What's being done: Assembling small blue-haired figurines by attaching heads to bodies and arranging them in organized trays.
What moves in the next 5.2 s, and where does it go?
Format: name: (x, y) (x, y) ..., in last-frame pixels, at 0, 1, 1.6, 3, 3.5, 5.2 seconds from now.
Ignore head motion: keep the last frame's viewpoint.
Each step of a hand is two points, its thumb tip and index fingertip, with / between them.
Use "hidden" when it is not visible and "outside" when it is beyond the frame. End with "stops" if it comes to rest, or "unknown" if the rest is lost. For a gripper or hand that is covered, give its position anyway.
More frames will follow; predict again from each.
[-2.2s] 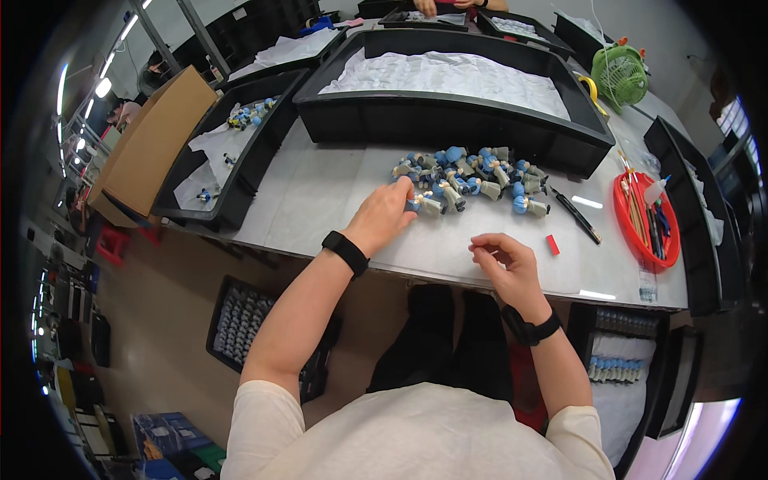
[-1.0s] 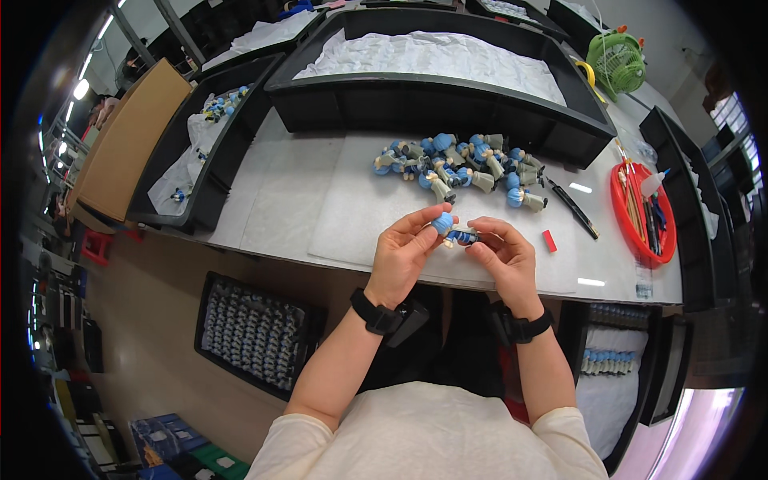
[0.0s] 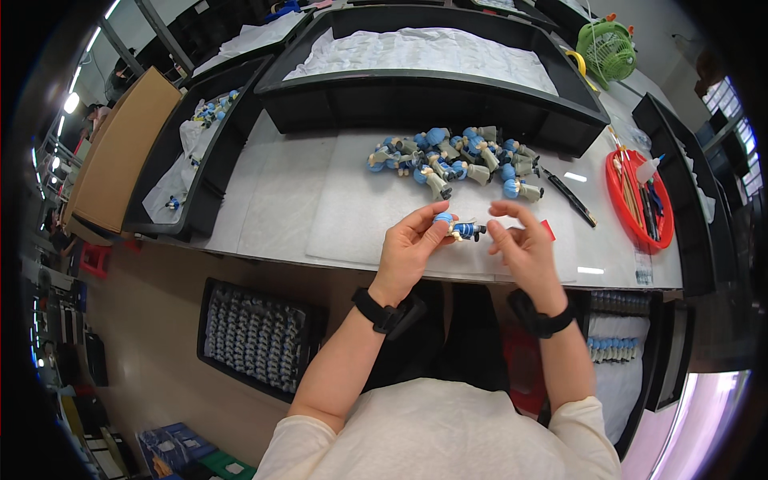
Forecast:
black craft knife: (570, 197) (505, 230) (519, 244) stops
right hand: (491, 226)/(495, 208) (508, 238)/(509, 221) (487, 240)/(495, 229) (481, 242)/(491, 232) stops

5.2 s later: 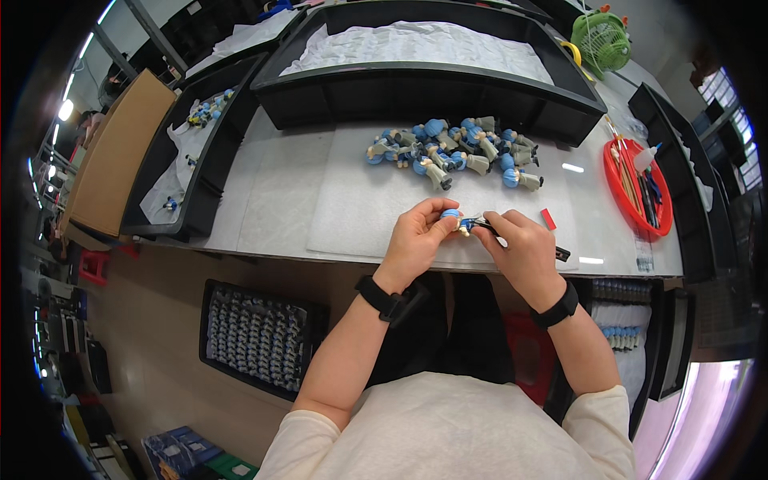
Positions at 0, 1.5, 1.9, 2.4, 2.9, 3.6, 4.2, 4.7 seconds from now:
blue-haired figurine: (462, 222) hidden (461, 222) (466, 233) (475, 235) (469, 238) (654, 329) (631, 338)
black craft knife: (516, 235) hidden (515, 235) (499, 218) (573, 191) (579, 207) stops

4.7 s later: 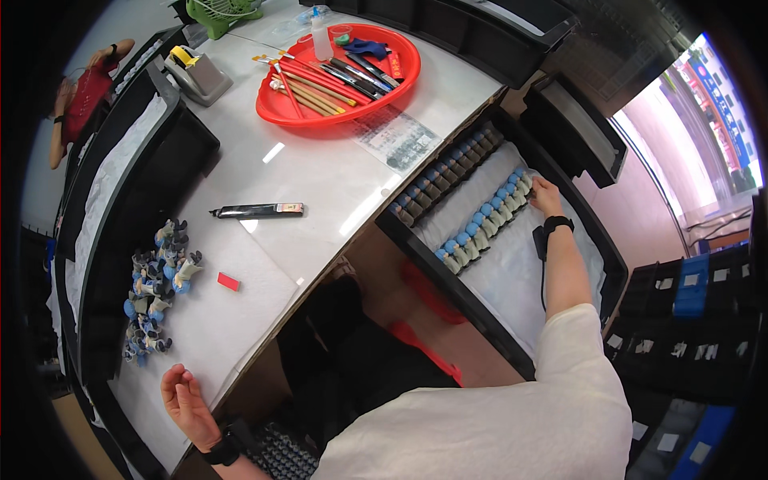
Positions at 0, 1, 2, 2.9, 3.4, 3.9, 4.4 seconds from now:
blue-haired figurine: (158, 308) (158, 308) (158, 308) (158, 308) (158, 308) (160, 302) (172, 338)
right hand: (532, 183)/(531, 180) (490, 258)/(480, 242) (489, 243)/(483, 237) (500, 191)/(503, 183) (295, 312)/(284, 303) (220, 375)/(207, 367) (202, 348)/(196, 329)

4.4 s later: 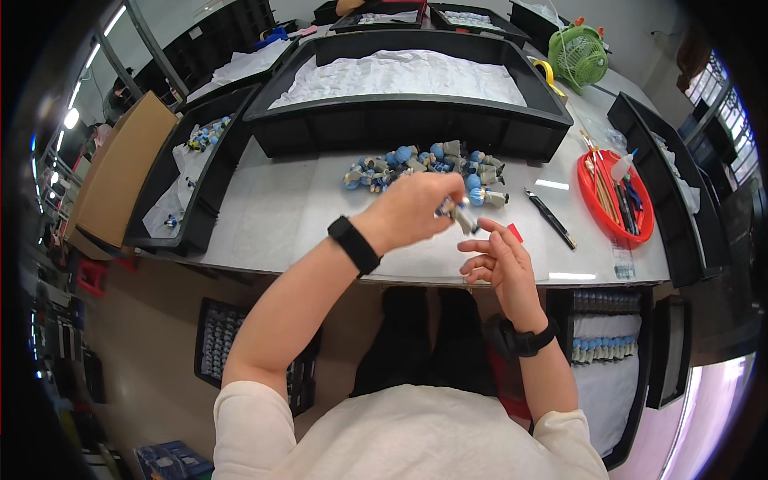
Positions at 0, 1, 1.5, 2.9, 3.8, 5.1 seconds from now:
blue-haired figurine: (460, 214) (425, 229) (407, 226) (633, 349) (633, 342) hidden
white liner sheet: (604, 394) (604, 394) (604, 394) (604, 394) (600, 410) (633, 318)
left hand: (445, 214)/(452, 196) (406, 232)/(410, 215) (387, 217)/(400, 211) (372, 241)/(376, 226) (398, 241)/(401, 235) (582, 348)/(590, 331)
right hand: (483, 244)/(473, 230) (431, 249)/(438, 221) (423, 258)/(436, 217) (634, 353)/(636, 353) (569, 469)/outside (642, 292)/(636, 285)

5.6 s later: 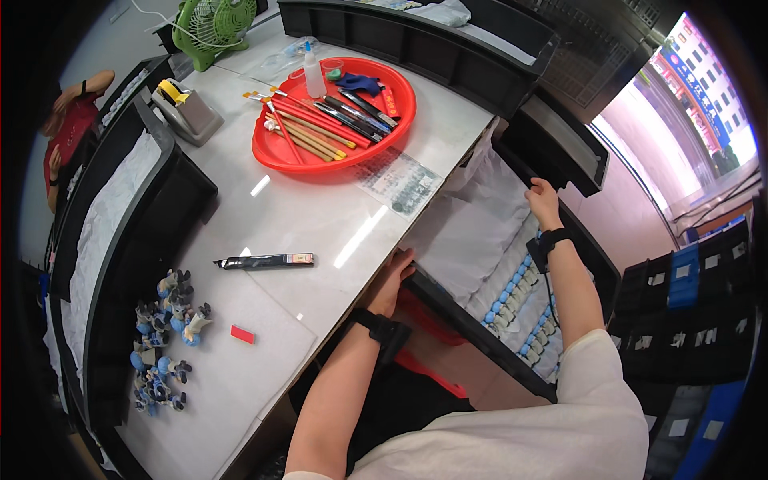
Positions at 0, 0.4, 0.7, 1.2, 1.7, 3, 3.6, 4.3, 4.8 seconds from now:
white liner sheet: (470, 228) (456, 231) (458, 236) (453, 232) (462, 222) stops
blue-haired figurine: (146, 401) (146, 401) (146, 401) (146, 401) (146, 401) (146, 401) (164, 427) (200, 416) (200, 416)
left hand: (409, 252)/(402, 237) (401, 252)/(391, 236) (405, 254)/(396, 248) (391, 255)/(386, 253) (374, 272)/(367, 266) (209, 469)/(198, 453) (176, 432)/(160, 426) (183, 424)/(182, 405) (188, 427)/(182, 402)
right hand: (524, 193)/(524, 181) (492, 158)/(498, 139) (474, 136)/(477, 129) (484, 132)/(487, 115) (521, 192)/(512, 197) (384, 281)/(379, 273) (261, 422)/(248, 413) (213, 423)/(199, 405) (222, 431)/(193, 393)

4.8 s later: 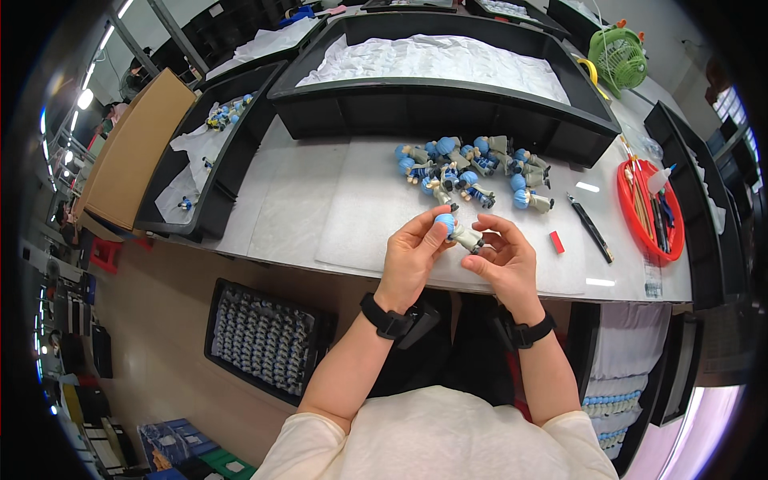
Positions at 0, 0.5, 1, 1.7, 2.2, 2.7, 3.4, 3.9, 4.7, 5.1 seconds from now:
blue-haired figurine: (458, 233) (457, 234) (476, 258) (579, 392) hidden hidden hidden hidden hidden hidden
blue-haired figurine: (449, 178) (449, 178) hidden hidden hidden (440, 172) (473, 233) (458, 230) (454, 231) (454, 242)
left hand: (443, 224)/(452, 209) (436, 217)/(450, 211) (427, 235)/(434, 216) (413, 224)/(420, 213) (428, 232)/(434, 220) (442, 195)/(437, 177) (468, 263)/(470, 246) (435, 221)/(444, 214) (446, 232)/(445, 216) (458, 252)/(456, 232)
right hand: (464, 261)/(479, 218) (473, 252)/(477, 220) (478, 270)/(478, 243) (579, 398)/(583, 397) (576, 387)/(579, 388) (588, 324)/(591, 318) (496, 247)/(482, 226) (458, 260)/(470, 217) (464, 253)/(474, 220) (517, 248)/(523, 223)

